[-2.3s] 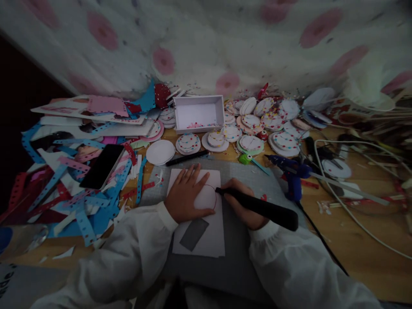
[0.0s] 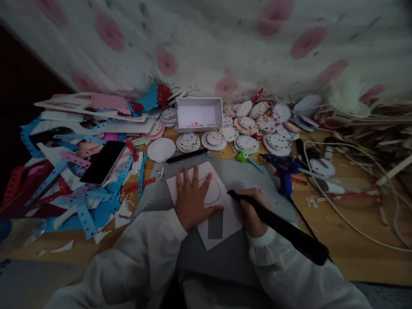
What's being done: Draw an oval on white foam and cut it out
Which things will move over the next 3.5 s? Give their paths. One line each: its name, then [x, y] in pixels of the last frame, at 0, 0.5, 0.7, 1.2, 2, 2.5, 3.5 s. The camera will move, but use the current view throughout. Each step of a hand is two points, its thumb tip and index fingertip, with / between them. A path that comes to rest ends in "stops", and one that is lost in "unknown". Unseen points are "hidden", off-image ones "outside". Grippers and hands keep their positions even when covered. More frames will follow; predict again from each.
white foam sheet with red oval: [206, 205] [204, 206] [202, 208] [207, 193] [207, 200] [204, 194] [198, 201]
black utility knife: [277, 223] [239, 193] [245, 180] stops
right hand: [240, 198]/[235, 194] [243, 177]/[232, 170] [242, 177]/[233, 165] [223, 179]/[215, 176] [218, 185]/[212, 183] [219, 180]/[214, 177] [212, 201]/[201, 201]

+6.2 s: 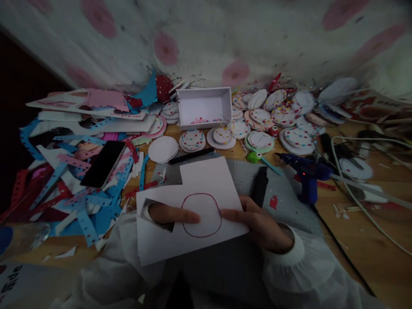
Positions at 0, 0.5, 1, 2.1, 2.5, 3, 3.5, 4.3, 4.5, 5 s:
white foam sheet with red oval: [196, 211] [195, 214] [212, 219] [208, 210] [215, 205] stops
black utility knife: [259, 190] [259, 190] [259, 190] [309, 216] [302, 201] [253, 213] [249, 215] [247, 216] stops
left hand: [200, 219]/[209, 202] [197, 221]/[203, 198] [187, 221]/[197, 196] [194, 201]/[194, 195] [203, 195]/[204, 186] [204, 190]/[206, 180] stops
right hand: [221, 215]/[212, 207] [221, 220]/[210, 210] [241, 218]/[228, 206] [307, 203]/[286, 180] [273, 191]/[266, 186] [229, 201]/[231, 198] [225, 204]/[226, 198] [225, 204]/[226, 199] [225, 203]/[225, 199] [223, 201]/[223, 197]

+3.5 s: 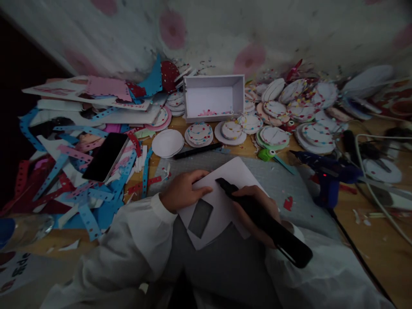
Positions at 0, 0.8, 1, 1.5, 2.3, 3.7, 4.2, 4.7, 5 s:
white foam sheet with red oval: [220, 201] [220, 201] [220, 201] [221, 202] [215, 188] [218, 200] [217, 200] [208, 185] [210, 196]
black utility knife: [263, 219] [262, 220] [261, 219] [260, 217] [277, 198] [285, 201] [272, 213] [342, 197] [328, 191]
left hand: [212, 189]/[213, 177] [212, 189]/[213, 178] [211, 188]/[212, 178] [209, 189]/[212, 177] [196, 177]/[197, 167] [202, 181]/[203, 172] [203, 182]/[204, 173] [185, 174]/[184, 160] [163, 229]/[191, 218]
right hand: [234, 204]/[235, 198] [235, 204]/[236, 200] [234, 204]/[234, 199] [233, 202]/[233, 197] [234, 184]/[240, 173] [234, 186]/[240, 179] [225, 189]/[232, 183] [292, 158]/[302, 158] [286, 159]/[301, 149]

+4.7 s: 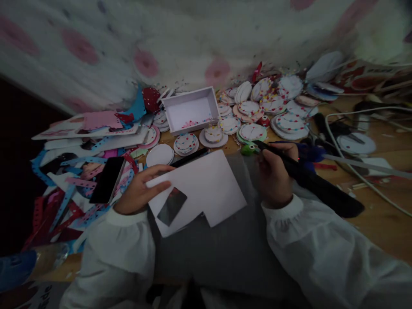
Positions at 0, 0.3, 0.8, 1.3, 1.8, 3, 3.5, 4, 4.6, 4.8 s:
white foam sheet with red oval: [197, 189] [195, 198] [198, 206] [199, 198] [198, 198] [199, 199] [206, 206] [212, 197] stops
black utility knife: [306, 178] [290, 173] [269, 196] [255, 207] [251, 220] [250, 244] [319, 244] [275, 214] [272, 216] [272, 216]
left hand: [173, 183]/[174, 170] [158, 233]/[180, 219] [188, 236]/[192, 201] [195, 229]/[208, 192] [197, 230]/[209, 192] [195, 230]/[207, 192] [192, 234]/[220, 204] [221, 212]/[214, 176] [222, 213]/[217, 177] [225, 220]/[217, 177]
right hand: [264, 151]/[272, 149] [256, 153]/[268, 142] [232, 193]/[229, 182] [225, 199]/[220, 193] [224, 203]/[218, 201] [228, 217]/[223, 220] [271, 212]/[269, 205] [241, 200]/[236, 194] [241, 202]/[231, 199] [240, 202]/[230, 198]

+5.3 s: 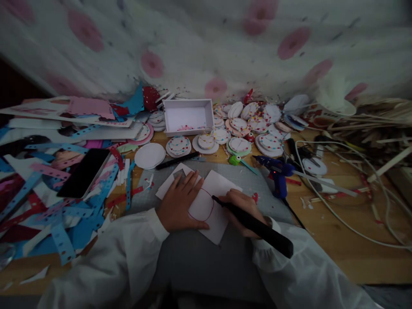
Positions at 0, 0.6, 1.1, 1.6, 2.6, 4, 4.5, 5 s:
white foam sheet with red oval: [199, 203] [198, 200] [199, 201] [199, 201] [202, 205] [203, 196] stops
black utility knife: [252, 223] [247, 232] [242, 233] [241, 234] [282, 234] [227, 237] [226, 240] [223, 245]
left hand: [209, 231]/[204, 181] [209, 229]/[204, 180] [209, 230]/[204, 181] [209, 231]/[204, 181] [215, 229]/[197, 186] [200, 220]/[194, 181] stops
right hand: [226, 209]/[219, 206] [223, 213]/[221, 209] [222, 212]/[221, 211] [220, 213]/[219, 213] [248, 209]/[246, 203] [204, 214]/[200, 210] [204, 216]/[198, 213] [203, 219]/[196, 216]

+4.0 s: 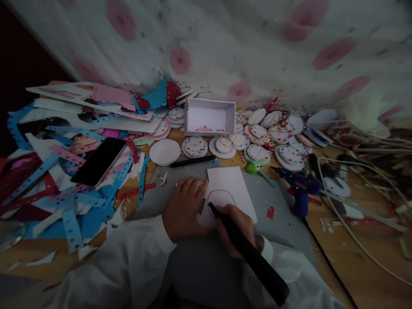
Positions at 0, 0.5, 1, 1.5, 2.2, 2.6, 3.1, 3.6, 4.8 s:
black utility knife: [247, 250] [246, 252] [242, 257] [250, 252] [247, 261] [246, 255] [248, 253] [251, 263] [261, 233]
left hand: [212, 225]/[209, 183] [213, 226]/[209, 183] [213, 227]/[208, 183] [214, 230]/[209, 184] [211, 232]/[209, 184] [203, 233]/[209, 187] [194, 234]/[212, 189] [195, 232]/[212, 189] [221, 228]/[206, 187]
right hand: [220, 221]/[217, 215] [220, 223]/[216, 219] [219, 226]/[213, 222] [222, 229]/[218, 224] [222, 235]/[214, 229] [220, 236]/[213, 233] [221, 236]/[212, 231] [222, 242]/[213, 239] [228, 212]/[227, 207]

